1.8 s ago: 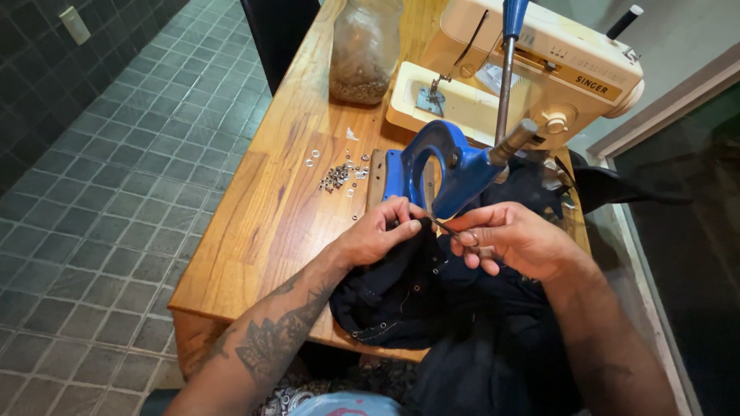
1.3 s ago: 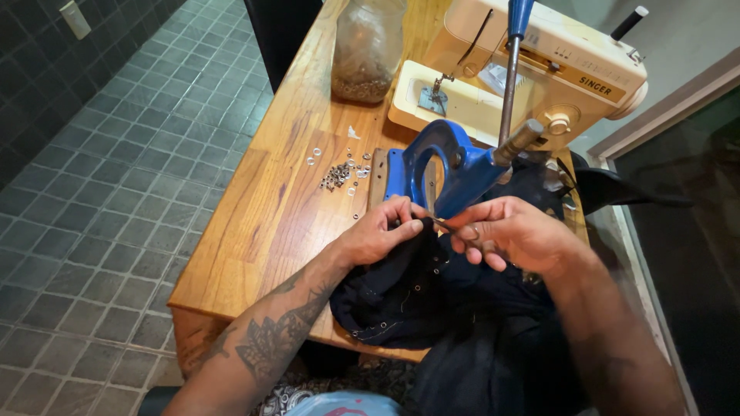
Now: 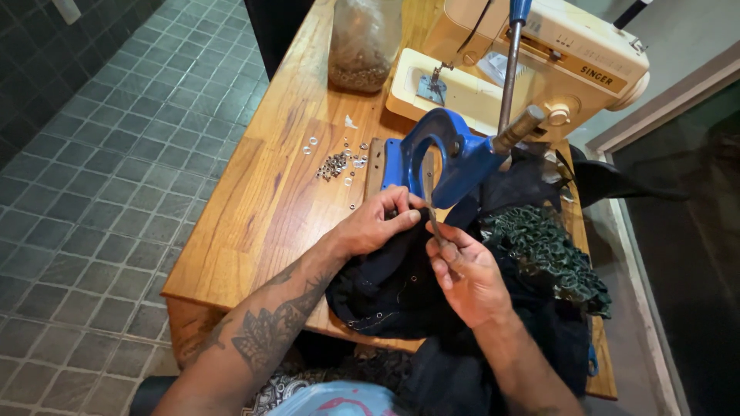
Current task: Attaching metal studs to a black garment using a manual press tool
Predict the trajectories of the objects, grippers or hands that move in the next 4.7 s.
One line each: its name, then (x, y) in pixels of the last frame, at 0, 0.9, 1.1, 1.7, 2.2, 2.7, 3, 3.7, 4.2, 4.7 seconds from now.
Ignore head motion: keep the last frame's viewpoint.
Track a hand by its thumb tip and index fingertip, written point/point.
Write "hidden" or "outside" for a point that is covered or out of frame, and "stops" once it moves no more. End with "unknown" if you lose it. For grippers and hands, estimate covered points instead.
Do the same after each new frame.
black garment with eyelets: (430, 300) (437, 299) (438, 297) (440, 295) (438, 297) (438, 301) (439, 297) (446, 295) stops
small metal scissors: (439, 237) (448, 240) (451, 230) (455, 222) (443, 238) (441, 240) (467, 215) hidden hidden hidden
right hand: (444, 247)/(438, 226) (457, 248)/(445, 232) (460, 234)/(447, 222) (460, 217)/(445, 213) (449, 251)/(440, 227) (444, 249)/(441, 225) (464, 235)/(466, 219) (448, 186)/(459, 195) (448, 185)/(450, 187) (430, 214)/(435, 205)

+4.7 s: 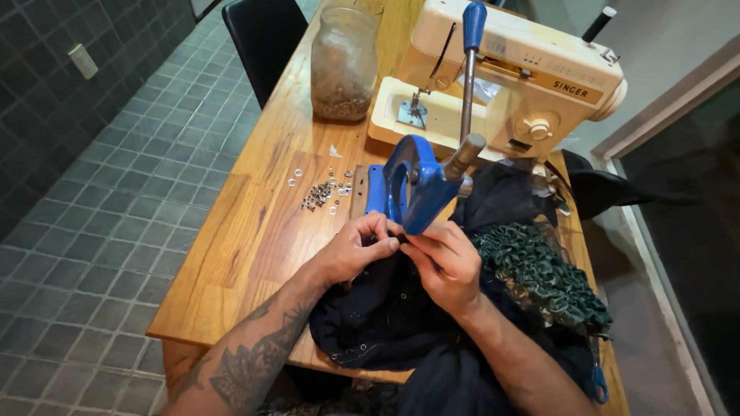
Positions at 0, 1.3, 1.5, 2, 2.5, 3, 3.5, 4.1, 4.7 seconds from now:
black garment with eyelets: (425, 324) (432, 325) (433, 326) (433, 328) (431, 328) (430, 328) (437, 329) (442, 329) (445, 331)
left hand: (398, 245)/(387, 248) (404, 247)/(396, 239) (405, 246)/(398, 238) (400, 241)/(396, 236) (400, 238)/(394, 240) (398, 238)/(390, 239) (407, 249)/(400, 240) (406, 247)/(403, 234) (403, 263)/(401, 251)

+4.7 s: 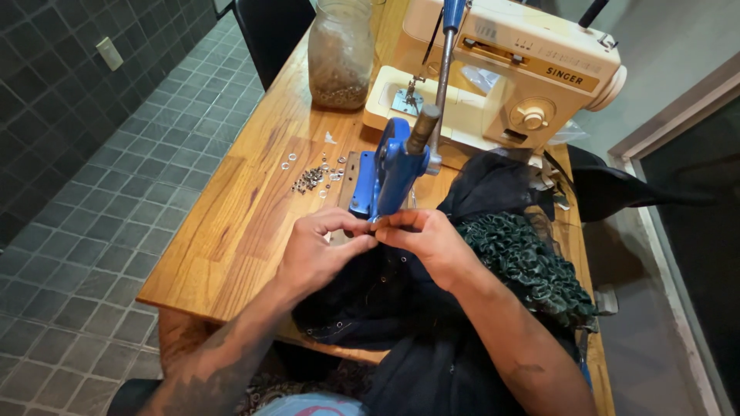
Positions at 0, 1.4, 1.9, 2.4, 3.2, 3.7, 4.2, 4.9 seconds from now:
black garment with eyelets: (412, 310) (423, 329) (426, 321) (429, 325) (429, 324) (429, 324) (426, 321) (416, 308)
small metal scissors: hidden (413, 206) (413, 206) (420, 211) (424, 213) (436, 199) (444, 180) (376, 229)
left hand: (374, 241)/(372, 228) (343, 290)/(338, 293) (349, 295)/(348, 303) (365, 281)/(366, 286) (359, 280)/(361, 283) (359, 281)/(362, 284) (353, 276)/(356, 279) (333, 256)/(339, 259)
right hand: (373, 235)/(375, 225) (371, 288)/(373, 290) (404, 204)/(418, 218) (422, 215)/(430, 215) (426, 211)/(439, 211) (431, 198)/(437, 205) (435, 177)/(439, 179) (442, 250)/(433, 208)

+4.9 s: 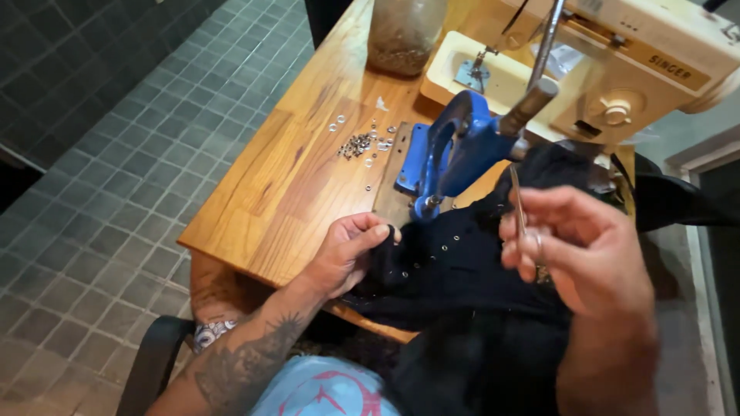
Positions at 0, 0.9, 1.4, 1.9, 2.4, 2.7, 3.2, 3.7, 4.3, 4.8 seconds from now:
black garment with eyelets: (468, 298) (450, 315) (449, 315) (450, 317) (450, 316) (450, 318) (448, 316) stops
small metal scissors: (521, 222) (402, 238) (403, 238) (403, 241) (406, 244) (405, 246) (400, 249) (399, 240) (409, 232) (413, 232)
right hand: (522, 246)/(517, 199) (429, 266)/(413, 251) (431, 265)/(416, 250) (427, 267)/(413, 251) (433, 271)/(417, 253) (430, 275)/(416, 254) (420, 282)/(410, 266) (425, 271)/(409, 258) (432, 264)/(418, 235) (403, 248)/(402, 233)

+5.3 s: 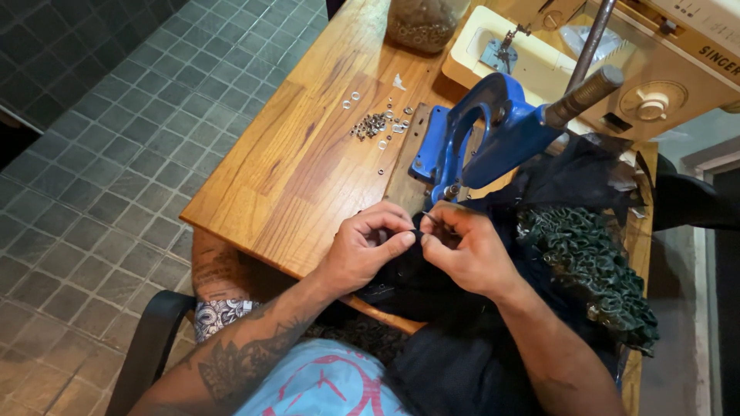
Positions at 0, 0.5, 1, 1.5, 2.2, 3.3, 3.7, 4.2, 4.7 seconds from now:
black garment with eyelets: (465, 314) (464, 316) (465, 320) (466, 317) (464, 317) (478, 323) (490, 331) stops
small metal scissors: (435, 221) (428, 232) (423, 232) (421, 240) (420, 243) (431, 241) (446, 239) (466, 247) (459, 240)
left hand: (416, 239)/(414, 234) (413, 241)/(409, 235) (412, 246)/(411, 239) (409, 244)/(408, 240) (408, 245)/(406, 241) (417, 258)/(414, 250) (433, 258)/(428, 251) (436, 247)/(433, 243) (442, 246)/(439, 242)
right hand: (418, 241)/(420, 240) (419, 242)/(420, 238) (413, 247)/(416, 244) (416, 249)/(418, 248) (413, 245)/(417, 245) (424, 256)/(431, 255) (439, 255)/(446, 255) (452, 258)/(457, 254) (447, 248)/(449, 245)

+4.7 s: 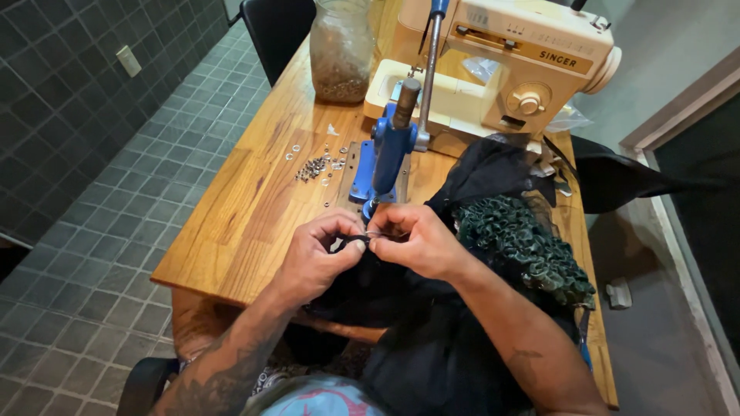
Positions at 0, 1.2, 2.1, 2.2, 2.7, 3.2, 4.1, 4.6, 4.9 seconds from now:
black garment with eyelets: (421, 305) (412, 292) (407, 286) (407, 285) (404, 285) (407, 286) (402, 287) (406, 281) (408, 281)
small metal scissors: (377, 236) (397, 212) (403, 217) (402, 216) (415, 209) (411, 205) (402, 199) stops
metal press lever with blue grip: (434, 46) (434, 46) (434, 46) (434, 46) (434, 46) (434, 46) (441, 42) (455, 58) (446, 78)
left hand: (363, 244)/(360, 241) (379, 214)/(376, 208) (377, 204)/(376, 188) (377, 205)/(380, 185) (379, 202)/(379, 193) (379, 202)/(377, 194) (375, 202)/(373, 199) stops
right hand: (369, 245)/(370, 242) (389, 222)/(391, 204) (386, 205)/(388, 206) (386, 205)/(388, 207) (401, 200)/(405, 201) (410, 188)/(416, 180) outside outside outside

